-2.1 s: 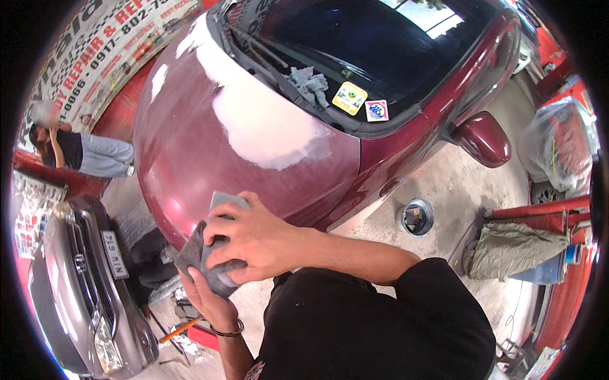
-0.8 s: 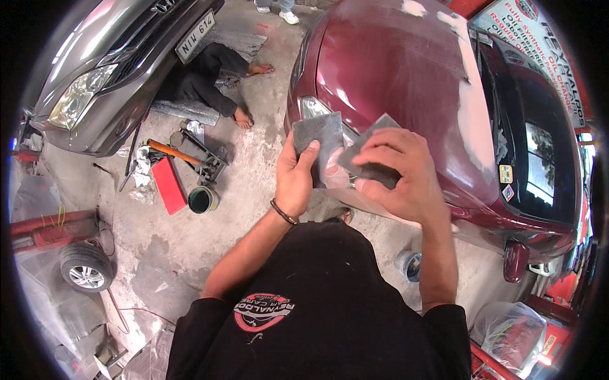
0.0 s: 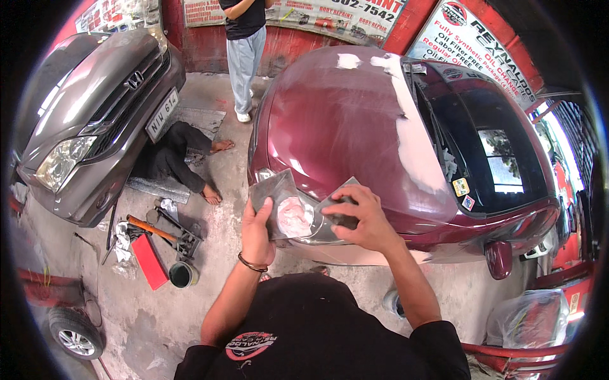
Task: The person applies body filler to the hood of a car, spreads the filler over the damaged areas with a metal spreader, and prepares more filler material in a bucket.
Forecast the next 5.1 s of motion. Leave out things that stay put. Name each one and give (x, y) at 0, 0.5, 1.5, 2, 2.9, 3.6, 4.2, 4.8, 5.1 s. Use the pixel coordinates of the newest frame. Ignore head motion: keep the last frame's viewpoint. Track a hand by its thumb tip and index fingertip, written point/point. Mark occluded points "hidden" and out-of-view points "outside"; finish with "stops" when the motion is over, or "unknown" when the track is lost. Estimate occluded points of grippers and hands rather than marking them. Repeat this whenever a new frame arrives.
large metal mixing plate with pink filler: (283, 206) (283, 184) (303, 203) (299, 199) (313, 195) (314, 204) (300, 207) (308, 217) (298, 213)
small metal filler spreader: (341, 203) (332, 216) (346, 208) (336, 214) (343, 219) (374, 204) (328, 227) (339, 216) (324, 239)
left hand: (269, 199)/(272, 188) (270, 179)/(269, 166) (295, 196)/(297, 182) (289, 191)/(289, 182) (308, 184)/(309, 175) (307, 192)/(310, 183) (293, 200)/(295, 189) (306, 214)/(309, 201) (291, 202)/(295, 190)
right hand: (339, 230)/(328, 212) (329, 251)/(316, 234) (340, 233)/(333, 219) (333, 243)/(324, 222) (342, 248)/(330, 233) (368, 230)/(365, 210) (327, 260)/(319, 240) (334, 244)/(323, 226) (320, 268)/(309, 251)

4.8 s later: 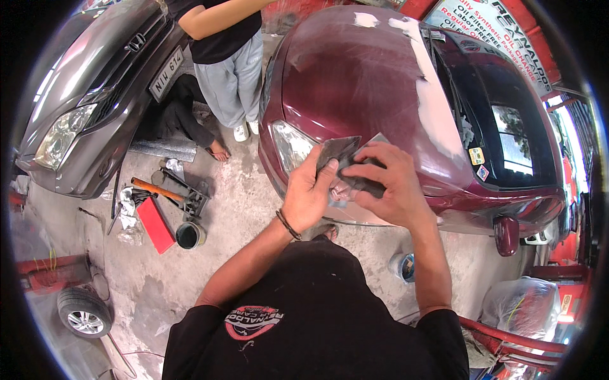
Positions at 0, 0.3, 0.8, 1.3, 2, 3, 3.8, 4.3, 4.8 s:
large metal mixing plate with pink filler: (335, 166) (324, 161) (330, 167) (333, 162) (348, 157) (396, 125) (257, 83) (219, 36) outside
small metal filler spreader: (368, 166) (351, 191) (367, 183) (359, 176) (395, 126) (424, 139) (311, 68) (236, 31) (243, 7)
left hand: (333, 162)/(336, 149) (318, 149)/(321, 137) (318, 155)/(327, 152) (332, 164)/(352, 161) (334, 147)/(340, 142) (385, 118)/(382, 108) (238, 75)/(246, 73) (215, 29)/(220, 34) outside
right hand: (361, 197)/(351, 176) (346, 222)/(335, 204) (357, 206)/(358, 180) (347, 203)/(347, 177) (413, 120)/(397, 110) (433, 139)/(424, 136) (339, 56)/(317, 54) (236, 41)/(228, 30) (251, 14)/(239, 5)

